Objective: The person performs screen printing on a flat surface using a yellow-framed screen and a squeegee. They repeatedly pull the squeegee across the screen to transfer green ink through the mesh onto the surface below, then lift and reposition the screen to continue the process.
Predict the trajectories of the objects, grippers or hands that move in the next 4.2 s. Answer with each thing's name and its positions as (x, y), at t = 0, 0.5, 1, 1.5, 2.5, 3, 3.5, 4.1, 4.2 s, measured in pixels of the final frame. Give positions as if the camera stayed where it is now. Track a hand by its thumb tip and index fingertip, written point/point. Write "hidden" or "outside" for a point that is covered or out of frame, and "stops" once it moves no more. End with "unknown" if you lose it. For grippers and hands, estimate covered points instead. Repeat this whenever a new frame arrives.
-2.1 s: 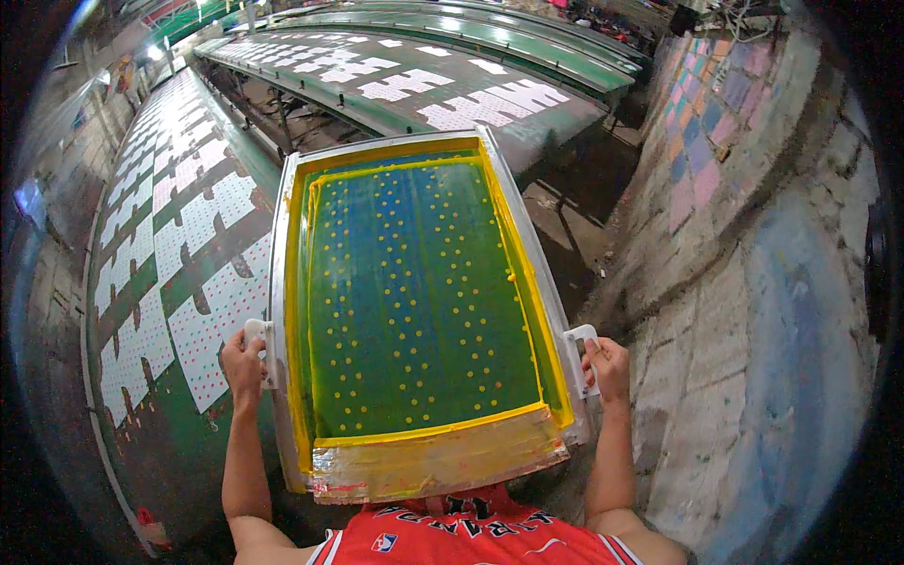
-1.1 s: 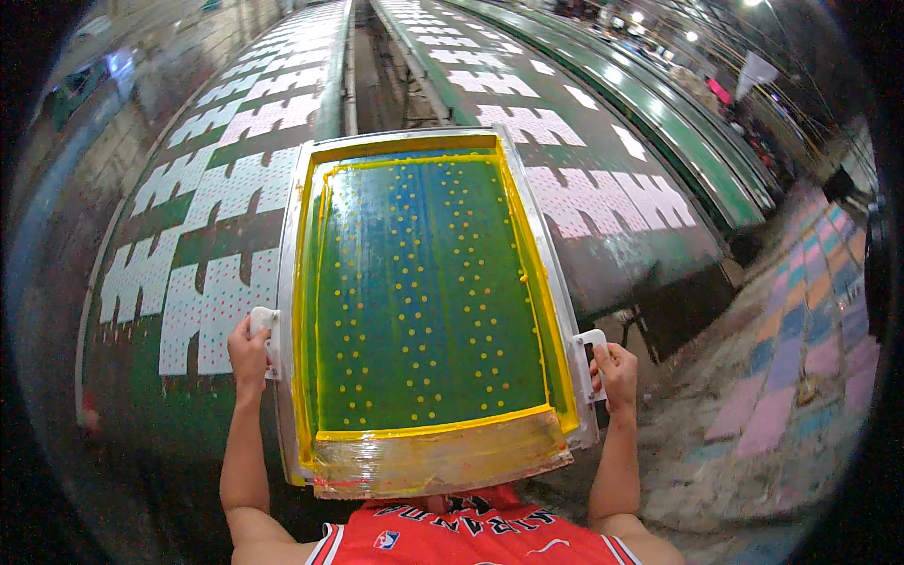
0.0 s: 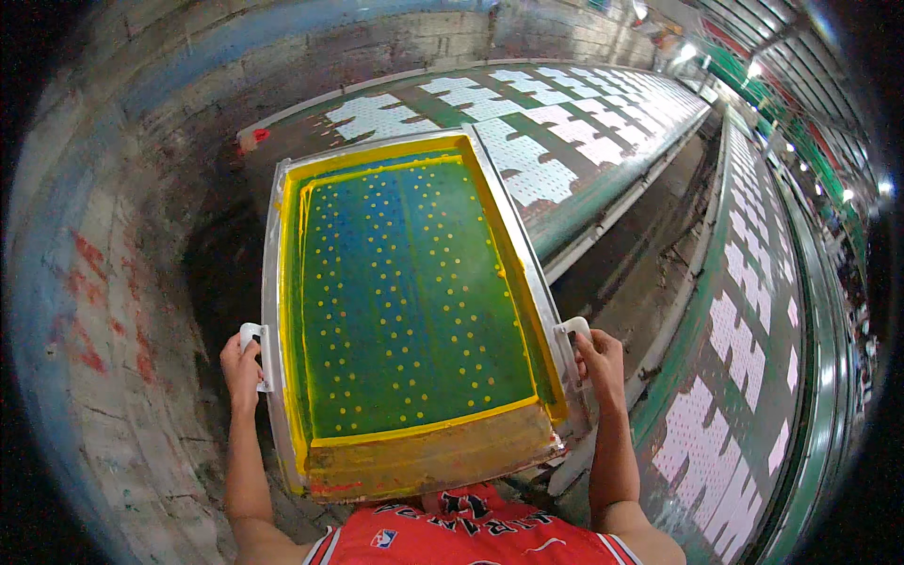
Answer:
metal-framed green printing screen: (407, 294) (360, 267) (360, 223) (390, 215) (396, 223) (402, 220) (406, 224) (410, 224) (402, 235)
wooden squeegee: (432, 455) (428, 406) (435, 325) (456, 307) (459, 314) (462, 309) (462, 312) (467, 306) (467, 306)
left hand: (254, 344)/(255, 336) (229, 358)/(228, 355) (248, 321)/(241, 318) (286, 304)/(277, 301) (294, 310)/(284, 306) (301, 303)/(289, 299) (307, 303)/(296, 301) (312, 302)/(305, 302) (314, 300)/(307, 301)
right hand: (578, 337)/(575, 342) (519, 262)/(521, 270) (486, 195)/(494, 210) (505, 200)/(507, 213) (512, 213)/(518, 226) (517, 208)/(522, 222) (517, 212)/(519, 224) (523, 230)/(517, 217) (519, 244)/(509, 229)

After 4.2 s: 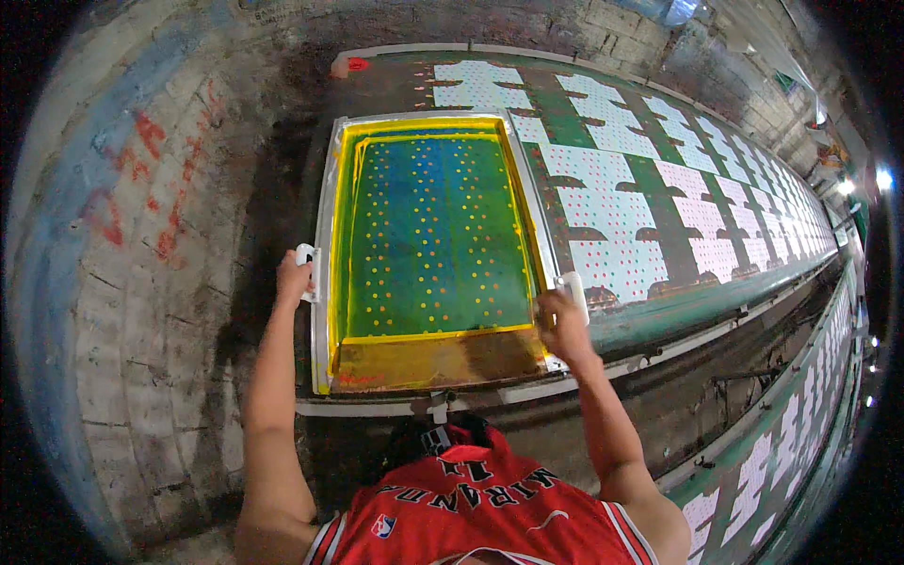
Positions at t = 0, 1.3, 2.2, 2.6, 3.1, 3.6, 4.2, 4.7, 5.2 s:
wooden squeegee: (439, 360) (443, 325) (454, 312) (440, 204) (432, 137) (430, 121) (419, 173) (437, 329) (436, 172)
left hand: (309, 264)/(304, 261) (314, 251)/(313, 239) (316, 256)/(312, 243) (313, 264)/(308, 251) (310, 271)/(305, 258) (310, 269)/(305, 254) stops
right hand: (537, 329)/(539, 304) (443, 339)/(457, 325) (464, 331)/(469, 307) (446, 209)/(455, 204) (430, 144)/(442, 139) (431, 126)/(444, 120) (428, 174)/(433, 166) (450, 334)/(460, 320) (439, 177)/(446, 173)

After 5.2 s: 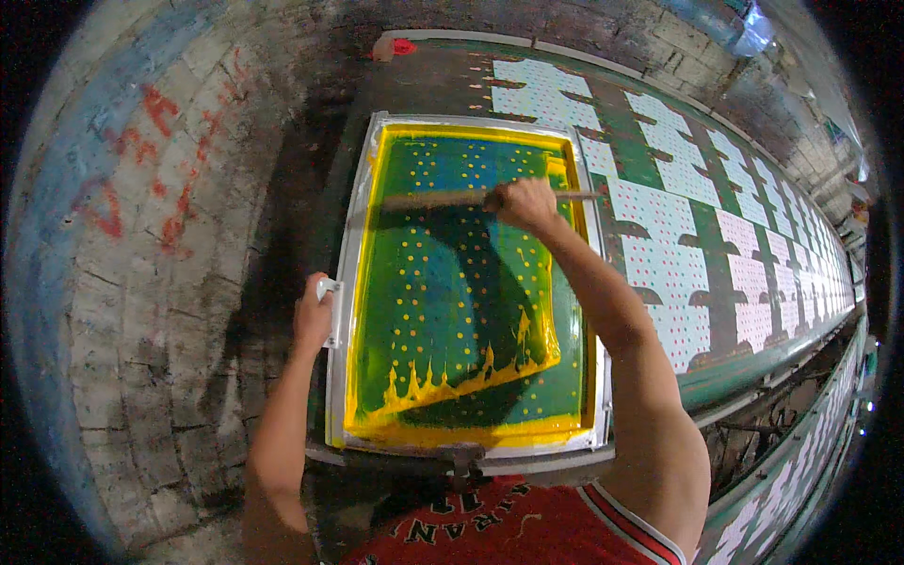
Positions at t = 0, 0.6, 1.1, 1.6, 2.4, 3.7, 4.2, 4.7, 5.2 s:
metal-framed green printing screen: (469, 271) (468, 269) (473, 274) (477, 279) (477, 269) (468, 273) (481, 282) (486, 282) (571, 269)
wooden squeegee: (487, 199) (493, 154) (496, 303) (471, 413) (468, 417) (469, 420) (469, 420) (470, 418) (549, 411)
left hand: (329, 293)/(324, 274) (327, 298)/(322, 279) (331, 285)/(326, 265) (333, 279)/(324, 256) (325, 277)/(317, 258) (330, 282)/(322, 263) (328, 281)/(320, 260) (324, 279)/(317, 261) (384, 261)/(377, 237)
right hand: (493, 209)/(501, 204) (496, 164)/(504, 154) (496, 326)/(513, 316) (480, 443)/(492, 422) (461, 473)/(495, 446) (509, 325)/(528, 282) (618, 369)/(631, 354) (619, 354)/(622, 344) (683, 339)/(687, 325)

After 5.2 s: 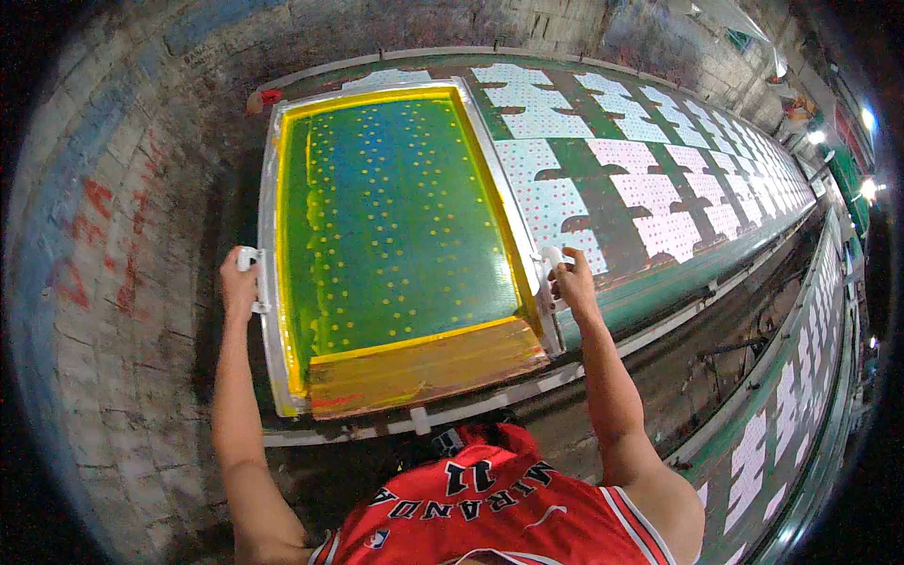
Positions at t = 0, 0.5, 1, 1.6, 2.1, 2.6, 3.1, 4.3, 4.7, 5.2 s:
metal-framed green printing screen: (395, 230) (506, 220) (512, 223) (519, 222) (525, 224) (518, 229) (518, 232) (513, 231) (509, 223) (506, 222)
wooden squeegee: (427, 367) (539, 348) (543, 348) (553, 343) (557, 341) (559, 339) (559, 316) (523, 212) (494, 137) (488, 125)
left hand: (254, 268)/(247, 251) (375, 270)/(364, 250) (384, 274)/(370, 255) (402, 270)/(387, 252) (399, 270)/(382, 252) (405, 267)/(387, 249) (403, 263)/(386, 243) (403, 276)/(392, 252) stops
right hand: (558, 265)/(562, 252) (629, 258)/(630, 247) (635, 265)/(636, 250) (642, 264)/(643, 251) (644, 261)/(649, 245) (603, 359)/(585, 339) (574, 321)/(571, 303) (530, 220)/(531, 212) (493, 141)/(500, 139) (493, 129)/(496, 122)

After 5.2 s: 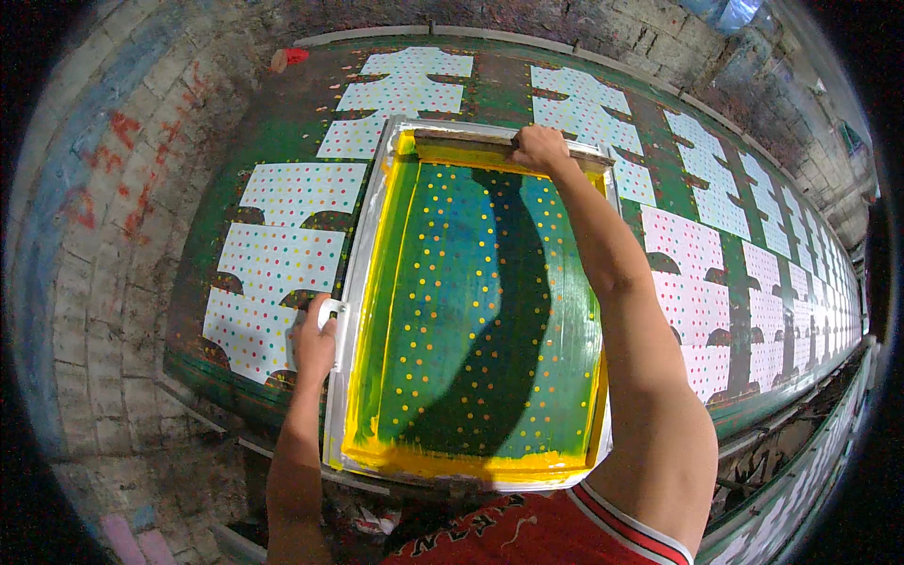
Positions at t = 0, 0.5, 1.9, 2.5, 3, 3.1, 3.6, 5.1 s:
metal-framed green printing screen: (480, 290) (490, 295) (490, 302) (501, 313) (545, 292) (581, 291) (664, 308) (681, 320)
wooden squeegee: (511, 151) (516, 261) (473, 468) (472, 455) (508, 462) (544, 455) (644, 442) (659, 442)
left hand: (330, 322)/(325, 293) (336, 314)/(329, 286) (327, 299)/(323, 273) (324, 297)/(319, 269) (336, 282)/(329, 245) (372, 283)/(365, 247) (534, 324)/(527, 295) (566, 337)/(560, 308)
right hand: (516, 159)/(526, 149) (515, 273)/(529, 261) (629, 433)/(639, 441) (620, 388)/(631, 376) (662, 370)/(655, 372) (688, 364)/(680, 365) (732, 363)/(728, 362) (741, 371)/(737, 370)

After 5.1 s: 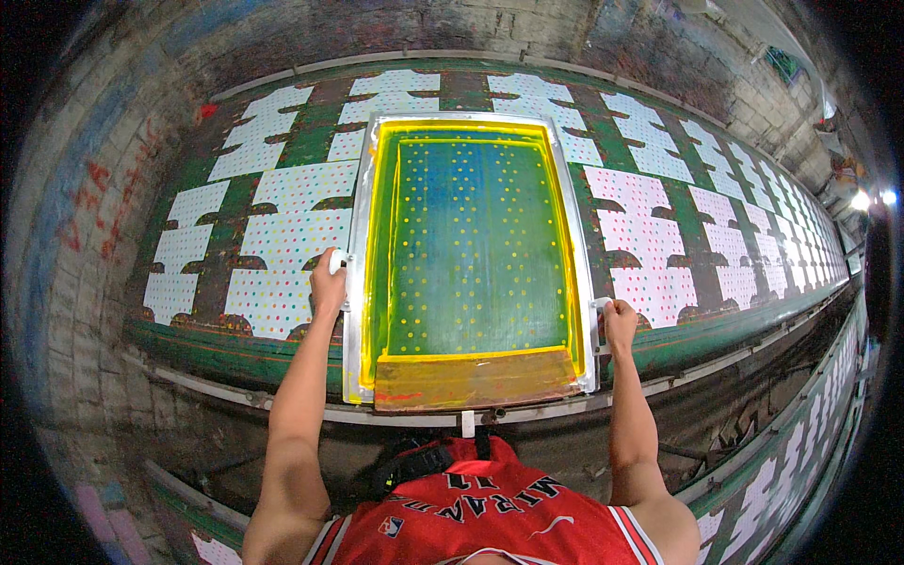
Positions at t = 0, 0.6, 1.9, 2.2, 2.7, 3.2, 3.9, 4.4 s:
wooden squeegee: (476, 381) (485, 381) (490, 372) (494, 348) (495, 381) (480, 286) (486, 147) (483, 139)
left hand: (342, 272)/(335, 249) (352, 275)/(344, 254) (358, 270)/(351, 247) (358, 270)/(353, 247) (361, 268)/(355, 245) (361, 274)/(350, 253) (355, 281)/(346, 258) (354, 284)/(345, 261)
right hand: (608, 303)/(607, 305) (617, 306)/(615, 309) (530, 397)/(509, 369) (508, 362)/(508, 343) (516, 395)/(520, 377) (484, 308)/(492, 290) (491, 157)/(498, 151) (487, 152)/(497, 142)

